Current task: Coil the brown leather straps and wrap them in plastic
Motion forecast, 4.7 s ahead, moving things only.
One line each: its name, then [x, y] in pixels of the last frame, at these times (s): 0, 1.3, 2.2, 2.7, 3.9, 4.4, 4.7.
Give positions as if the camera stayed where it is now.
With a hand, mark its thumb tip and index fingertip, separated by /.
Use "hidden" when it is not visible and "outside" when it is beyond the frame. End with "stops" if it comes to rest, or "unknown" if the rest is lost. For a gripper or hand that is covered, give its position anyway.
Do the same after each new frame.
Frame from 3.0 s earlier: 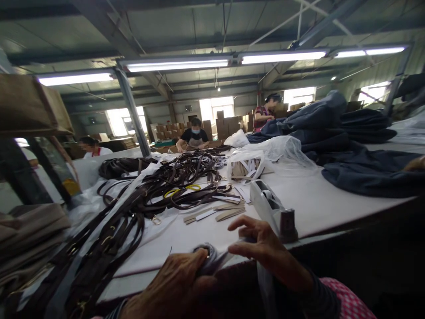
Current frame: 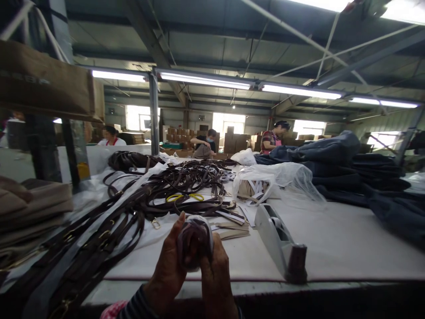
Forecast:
brown leather strap in plastic wrap: [195, 243] [199, 254] [196, 246] [182, 244] [200, 251] [194, 248] [196, 249]
beige paper strip: hidden hidden hidden [226, 231] [215, 277] [221, 277] [217, 281]
right hand: [203, 246]/[200, 236] [209, 259]/[205, 255] [212, 246]/[208, 242] [234, 234]/[233, 238] [210, 266]/[205, 273] [221, 270]/[212, 274] [214, 273]/[206, 278]

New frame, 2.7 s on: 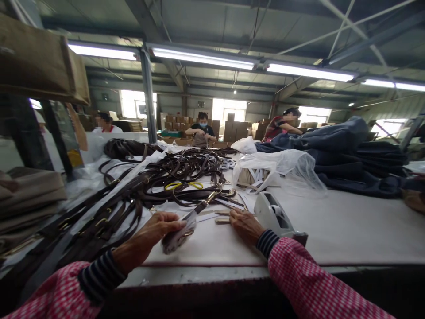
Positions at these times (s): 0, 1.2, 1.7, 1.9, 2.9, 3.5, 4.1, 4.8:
brown leather strap in plastic wrap: [179, 233] [197, 241] [191, 238] [193, 238] [192, 242] [209, 237] [206, 240] [206, 232]
beige paper strip: [224, 218] [212, 266] [219, 267] [215, 271] [212, 267] [210, 252] [209, 243] hidden
left hand: [190, 222]/[183, 235] [197, 223]/[195, 232] [189, 219]/[190, 225] [193, 222]/[196, 225] [200, 231]/[192, 240] [211, 247]/[212, 253] [209, 238]/[212, 233] [206, 245]/[210, 238]
right hand: [233, 221]/[232, 225] [208, 256]/[202, 262] [219, 260]/[210, 264] [211, 263]/[204, 268] [208, 255]/[198, 258] [212, 256]/[210, 261] [212, 243]/[212, 246] [213, 239]/[209, 246]

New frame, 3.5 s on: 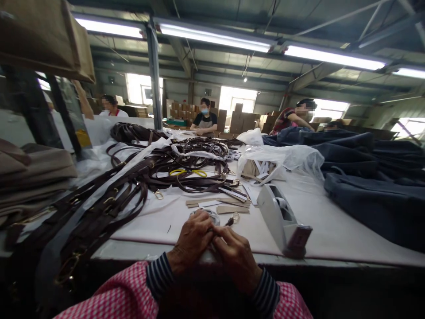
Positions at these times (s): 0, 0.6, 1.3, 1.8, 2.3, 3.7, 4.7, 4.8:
brown leather strap in plastic wrap: [212, 223] [209, 225] [209, 218] [212, 222] [210, 225] [199, 227] [212, 212] [213, 211]
beige paper strip: [212, 237] [211, 228] hidden hidden [213, 218] [205, 228] [214, 216] [215, 215]
piece of clear tape: hidden hidden hidden hidden hidden hidden [309, 226] [317, 234]
left hand: [213, 232]/[214, 238] [212, 224]/[215, 219] [208, 230]/[213, 224] [210, 233]/[215, 230] [213, 241]/[224, 232] [208, 226]/[203, 237] [216, 220]/[214, 218] [217, 220]/[214, 218]
right hand: [214, 241]/[211, 244] [214, 229]/[214, 231] [215, 225]/[212, 231] [219, 227]/[215, 234] [216, 234]/[216, 235] [214, 238]/[205, 223] [312, 224]/[314, 232] [316, 234]/[318, 244]

